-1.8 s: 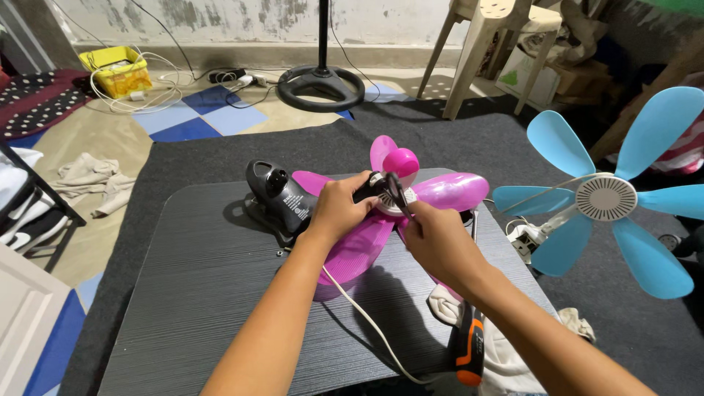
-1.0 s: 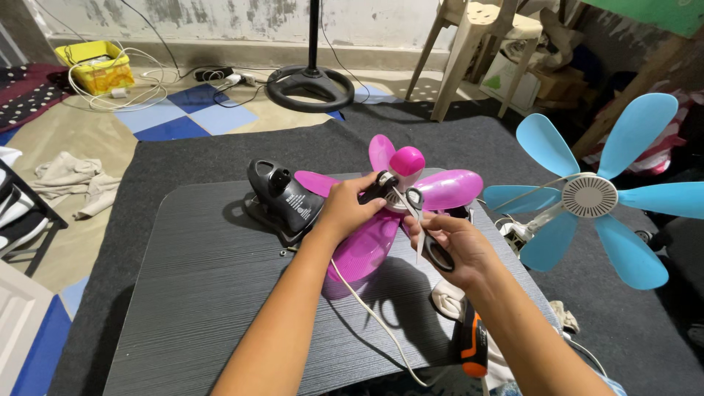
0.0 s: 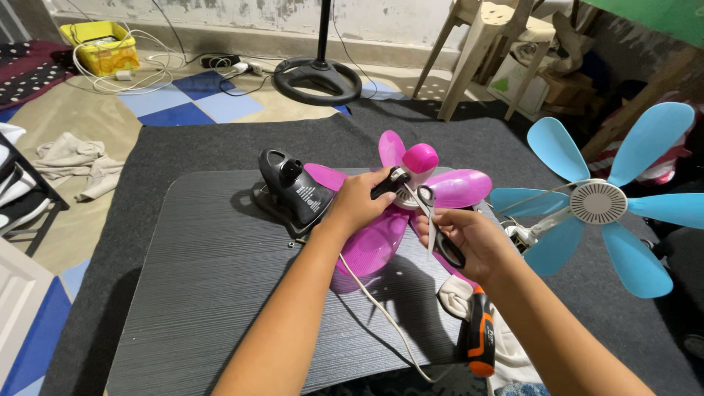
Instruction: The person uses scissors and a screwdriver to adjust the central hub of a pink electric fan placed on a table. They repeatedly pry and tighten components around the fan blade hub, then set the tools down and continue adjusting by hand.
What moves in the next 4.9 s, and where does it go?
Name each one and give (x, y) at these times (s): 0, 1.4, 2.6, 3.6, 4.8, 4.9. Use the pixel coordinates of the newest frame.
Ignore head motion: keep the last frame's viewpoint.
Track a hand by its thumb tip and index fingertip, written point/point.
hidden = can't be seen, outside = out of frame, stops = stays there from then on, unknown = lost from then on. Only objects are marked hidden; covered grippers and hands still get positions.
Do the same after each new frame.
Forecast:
pink electric fan: (405, 196) (414, 193) (424, 123) (472, 171) (465, 215) (464, 215)
black-handled scissors: (432, 224) (461, 235) (499, 244) (533, 259) (490, 291) (492, 292)
left hand: (393, 197)/(395, 165) (411, 195)/(417, 197) (434, 187)/(435, 155) (456, 231)/(468, 218) (440, 273)/(440, 249) (439, 274)/(435, 255)
right hand: (440, 217)/(428, 217) (458, 228)/(453, 209) (501, 245)/(494, 223) (530, 279)/(527, 241) (491, 306)/(489, 276) (490, 305)/(488, 275)

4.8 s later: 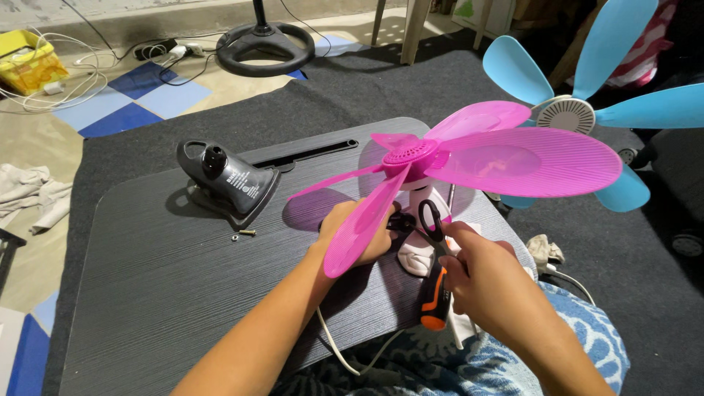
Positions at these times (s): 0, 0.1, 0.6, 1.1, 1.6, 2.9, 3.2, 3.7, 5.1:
pink electric fan: (411, 167) (411, 167) (419, 162) (408, 77) (377, 159) (365, 161) (368, 160) (381, 161) (381, 166)
black-handled scissors: (441, 244) (443, 245) (455, 235) (542, 238) (468, 236) (379, 175) (388, 173) (412, 184) (413, 184)
left hand: (395, 234)/(392, 208) (394, 235)/(389, 216) (397, 228)/(395, 202) (425, 94)/(415, 77) (372, 167)/(367, 162) (337, 164)/(336, 132) (346, 162)/(343, 133) (365, 165)/(358, 142) (364, 175)/(343, 128)
right hand: (442, 261)/(439, 229) (440, 260)/(438, 227) (461, 261)/(456, 229) (545, 250)/(549, 214) (470, 253)/(468, 211) (390, 194)/(382, 173) (395, 193)/(389, 177) (415, 178)/(415, 168) (401, 173)/(375, 191)

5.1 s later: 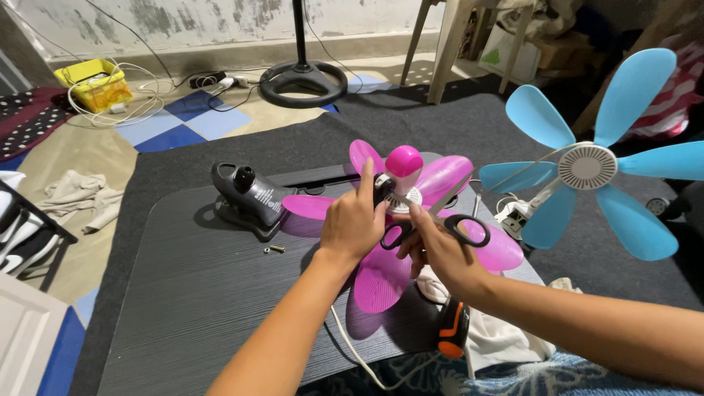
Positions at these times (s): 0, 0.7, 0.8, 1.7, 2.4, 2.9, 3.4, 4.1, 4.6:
black-handled scissors: (429, 218) (426, 219) (444, 233) (425, 203) (420, 200) (417, 198) (426, 215) (423, 212) (434, 204)
left hand: (384, 206)/(368, 162) (396, 198)/(396, 194) (396, 199)/(395, 196) (382, 197)/(381, 177) (382, 198)/(377, 171) (384, 200)/(378, 173) (383, 200)/(379, 176) stops
right hand: (418, 207)/(394, 222) (429, 261)/(422, 233) (443, 270)/(446, 214) (437, 222)/(439, 235) (438, 220)/(428, 209) (438, 222)/(431, 207) (428, 207)/(416, 218) (425, 219)/(417, 200) (423, 202)/(419, 220)

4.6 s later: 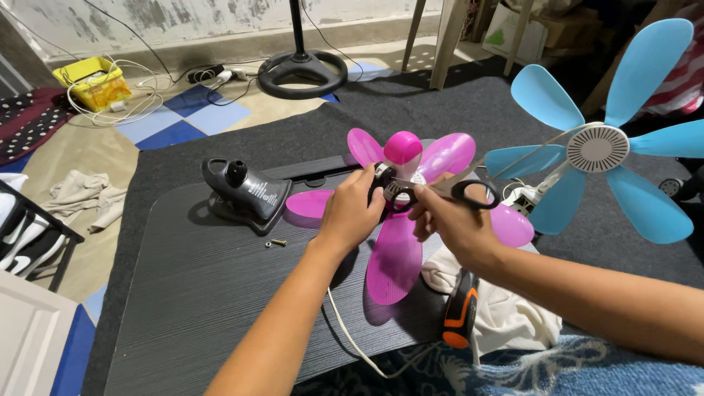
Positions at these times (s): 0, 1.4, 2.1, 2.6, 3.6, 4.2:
black-handled scissors: (433, 191) (442, 188) (434, 186) (426, 188) (420, 200) (422, 188)
left hand: (379, 192)/(377, 167) (414, 216)/(403, 189) (411, 206)/(398, 191) (384, 193)/(373, 166) (382, 192)/(379, 170) (382, 192)/(375, 175)
right hand: (421, 190)/(418, 208) (426, 178)/(425, 204) (462, 222)/(433, 181) (463, 207)/(442, 186) (427, 203)/(413, 208) (412, 230)/(415, 191)

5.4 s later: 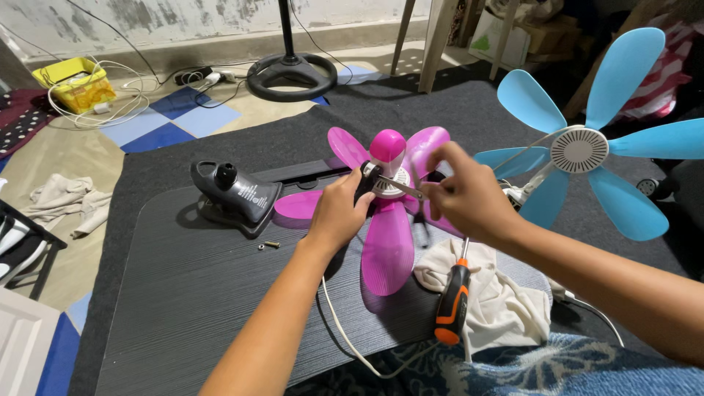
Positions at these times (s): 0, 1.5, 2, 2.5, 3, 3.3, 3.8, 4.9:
pink electric fan: (388, 181) (389, 182) (392, 179) (391, 177) (390, 178) (403, 153) (416, 168) (403, 162)
black-handled scissors: (418, 194) (418, 189) (423, 191) (422, 190) (427, 180) (443, 145) (454, 168) (481, 163)
left hand: (372, 194)/(367, 174) (371, 195)/(365, 176) (378, 194)/(372, 169) (377, 191)/(369, 165) (378, 186)/(370, 167) (388, 158)/(379, 132) (400, 171)/(391, 142) (382, 168)/(375, 137)
right hand: (425, 189)/(433, 176) (427, 204)/(432, 208) (426, 194)/(427, 203) (418, 197)/(428, 196) (429, 206)/(431, 180) (459, 155)/(463, 153) (468, 163)/(462, 166) (473, 185)/(485, 133)

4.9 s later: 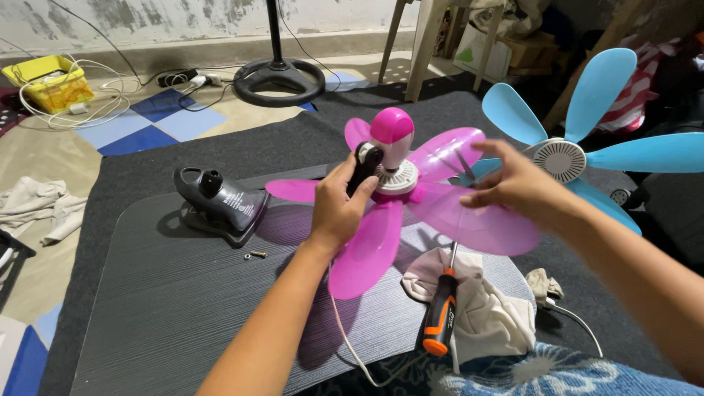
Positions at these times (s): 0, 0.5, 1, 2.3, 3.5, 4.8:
pink electric fan: (394, 174) (408, 134) (368, 103) (364, 134) (371, 132) (374, 132)
black-handled scissors: (469, 176) (486, 70) hidden (429, 198) (405, 177) (401, 175)
left hand: (373, 178)/(367, 147) (376, 177)/(370, 155) (367, 167)/(370, 166) (373, 188)/(380, 188) stops
right hand: (462, 198)/(473, 146) (490, 99)/(490, 39) unknown

